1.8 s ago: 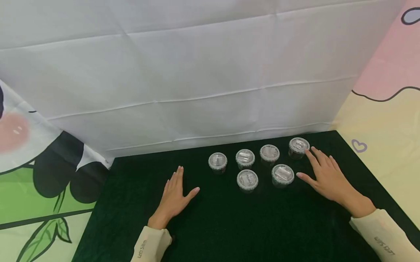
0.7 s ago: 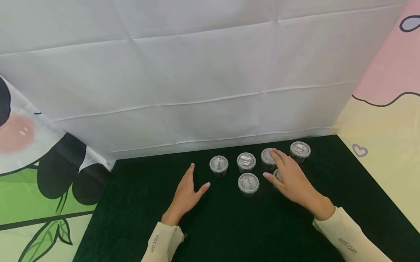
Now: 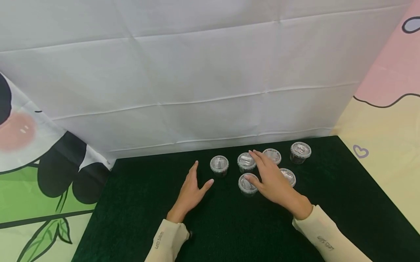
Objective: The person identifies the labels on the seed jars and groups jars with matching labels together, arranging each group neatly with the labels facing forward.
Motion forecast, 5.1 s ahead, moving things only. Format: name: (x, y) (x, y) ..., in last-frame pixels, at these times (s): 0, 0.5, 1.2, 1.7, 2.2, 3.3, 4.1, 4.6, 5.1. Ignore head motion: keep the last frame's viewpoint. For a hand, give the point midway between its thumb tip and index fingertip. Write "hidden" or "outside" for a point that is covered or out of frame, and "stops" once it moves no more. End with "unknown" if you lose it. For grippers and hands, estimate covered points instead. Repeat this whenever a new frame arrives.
seed jar with red label: (220, 166) (220, 166) (220, 166) (220, 166) (219, 165) (218, 165) (216, 170) (216, 177) (216, 182)
left hand: (199, 169) (201, 168) (203, 165) (205, 164) (205, 163) (207, 163) (203, 169) (203, 173) (206, 176)
right hand: (242, 163) (228, 165) (218, 164) (217, 162) (218, 161) (216, 162) (215, 167) (215, 172) (217, 176)

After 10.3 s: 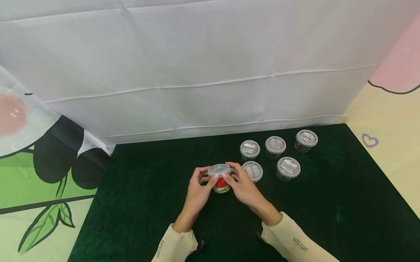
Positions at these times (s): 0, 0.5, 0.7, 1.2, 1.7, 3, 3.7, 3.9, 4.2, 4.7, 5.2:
seed jar with red label: (220, 178) (220, 178) (220, 179) (219, 179) (221, 180) (219, 179) (218, 181) (216, 179) (207, 175) (188, 169) (179, 167)
left hand: (208, 170) (207, 168) (208, 169) (207, 170) (208, 171) (206, 170) (205, 170) (203, 170) (193, 166) (174, 160) (166, 158)
right hand: (219, 168) (221, 167) (221, 168) (222, 168) (220, 169) (218, 169) (218, 169) (215, 169) (206, 164) (186, 159) (177, 159)

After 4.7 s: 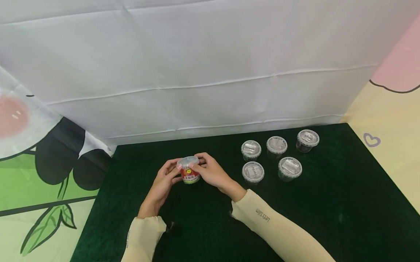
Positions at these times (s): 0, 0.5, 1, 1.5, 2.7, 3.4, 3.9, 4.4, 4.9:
seed jar with red label: (189, 170) (180, 168) (175, 164) (172, 160) stops
left hand: (175, 160) (167, 159) (163, 157) (160, 155) (158, 157) (154, 156) (151, 155) (164, 160) (183, 166)
right hand: (187, 160) (178, 159) (174, 157) (170, 155) (168, 157) (173, 155) (180, 157) (188, 159) (199, 162)

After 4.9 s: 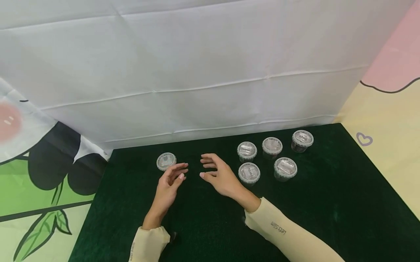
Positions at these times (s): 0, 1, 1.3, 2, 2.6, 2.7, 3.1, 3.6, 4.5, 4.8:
seed jar with purple label: (249, 175) (249, 175) (249, 175) (249, 175) (249, 175) (249, 175) (249, 175) (249, 175) (245, 178) (242, 180)
left hand: (179, 168) (205, 173) (212, 173) (222, 173) (228, 172) (229, 172) (234, 172) (237, 173) (232, 174) (230, 173)
right hand: (195, 164) (228, 167) (236, 169) (247, 174) (251, 175) (251, 175) (249, 173) (248, 173) (245, 174) (241, 175)

